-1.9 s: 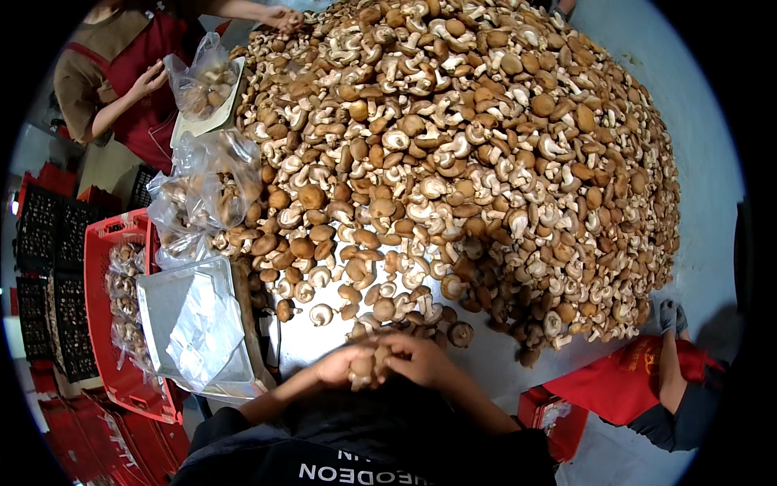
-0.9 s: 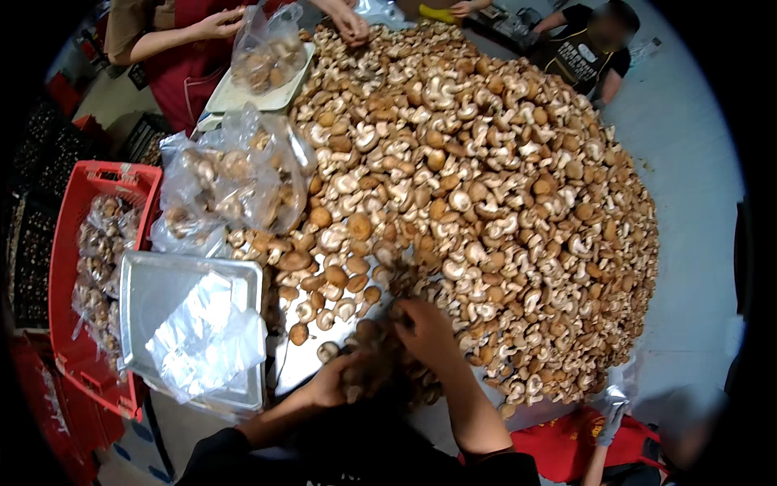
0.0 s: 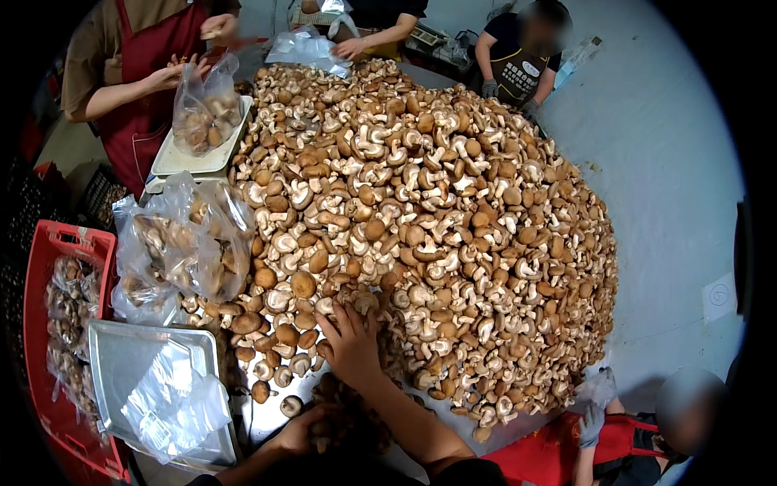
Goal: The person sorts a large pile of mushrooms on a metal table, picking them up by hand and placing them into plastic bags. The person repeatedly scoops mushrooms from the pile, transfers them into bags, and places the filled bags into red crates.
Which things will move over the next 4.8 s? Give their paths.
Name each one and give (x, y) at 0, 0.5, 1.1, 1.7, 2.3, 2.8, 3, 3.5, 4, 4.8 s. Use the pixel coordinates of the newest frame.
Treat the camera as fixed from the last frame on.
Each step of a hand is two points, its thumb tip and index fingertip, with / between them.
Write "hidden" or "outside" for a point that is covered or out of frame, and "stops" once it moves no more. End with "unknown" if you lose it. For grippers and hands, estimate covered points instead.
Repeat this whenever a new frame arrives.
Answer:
bunch of brown mushrooms: (328, 428) (337, 422) (343, 402) (366, 415) (371, 424) (413, 413) (417, 401) (425, 372) (416, 371) (420, 446)
left hand: (324, 409)/(342, 410) (332, 405)/(350, 400) (340, 374)/(355, 368) (360, 399)/(377, 401) (365, 400)/(388, 401) (400, 391)/(431, 392) (402, 379)/(429, 375) (406, 348)/(436, 340) (395, 344)/(421, 333) (413, 430)/(429, 427)
right hand: (326, 346)/(323, 316) (378, 252)/(375, 234) (393, 320)/(392, 289) (374, 342)/(381, 316) (427, 370)/(427, 352) (493, 240)/(511, 237) (495, 229)/(514, 229) (482, 268)/(483, 265) (506, 246)/(511, 232) (435, 458)/(424, 444)

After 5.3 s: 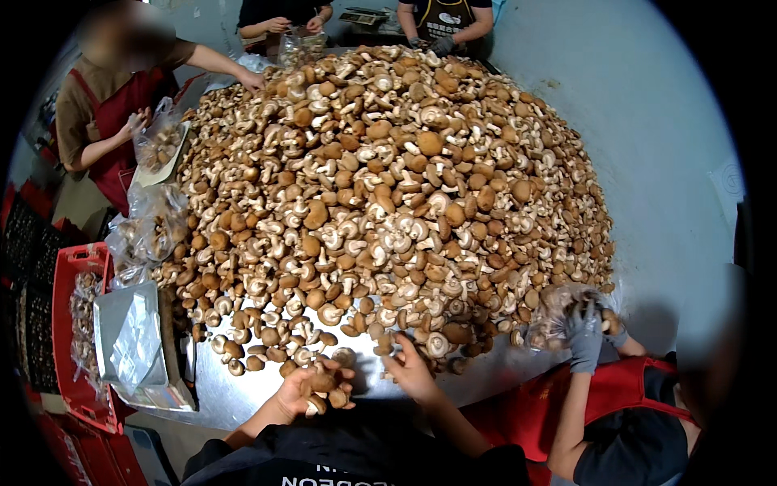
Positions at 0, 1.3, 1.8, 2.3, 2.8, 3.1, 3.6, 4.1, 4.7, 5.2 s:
bunch of brown mushrooms: (324, 386) (357, 386) (354, 381) (344, 385) (363, 381) (365, 383) (361, 383) (356, 388) (274, 400) (251, 405)
large golden-brown mushroom: (430, 143) (430, 143) (430, 143) (430, 143) (430, 143) (430, 143) (430, 143) (432, 358) (296, 409) (266, 412)
left hand: (313, 367)/(337, 365) (348, 363)/(379, 365) (338, 356)/(371, 367) (328, 361)/(350, 369) (352, 365)/(375, 371) (352, 365)/(380, 373) (350, 363)/(379, 371) (338, 359)/(374, 370) (250, 372)/(291, 378) (231, 378)/(263, 382)
right hand: (386, 357)/(388, 340) (456, 252)/(471, 236) (466, 271)/(472, 255) (419, 289)/(413, 278) (494, 192)/(493, 185) (465, 218)/(464, 217) (430, 182)/(437, 181) (444, 332)/(422, 336) (358, 415)/(367, 396) (354, 381)/(351, 386)

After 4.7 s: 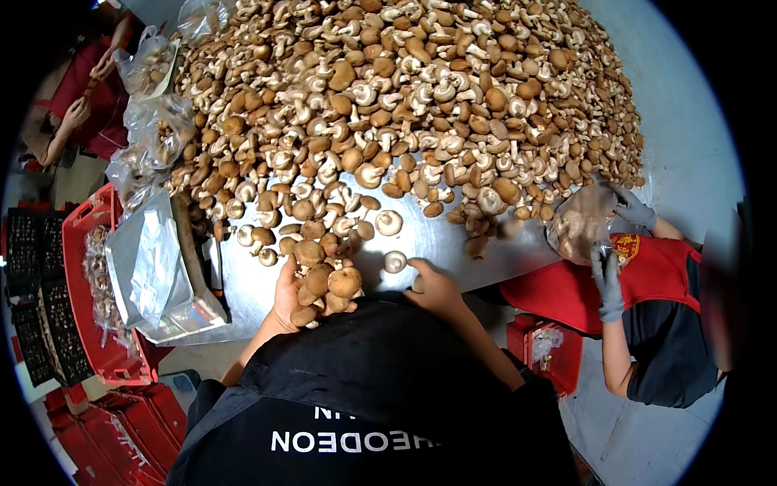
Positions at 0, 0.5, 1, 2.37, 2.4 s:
bunch of brown mushrooms: (317, 279) (290, 293) (379, 315) hidden hidden
large golden-brown mushroom: (345, 282) (310, 293) (395, 337) hidden hidden
small handful of brown mushrooms: hidden (405, 259) (419, 337) hidden hidden
left hand: (286, 251)/(334, 248) (264, 265)/(302, 260) (381, 280)/(406, 299) (465, 474)/(460, 474) (463, 470)/(458, 470)
right hand: (408, 291)/(415, 268) (401, 250)/(398, 257) (429, 323)/(412, 317) (434, 485)/(437, 481) (436, 483)/(441, 478)

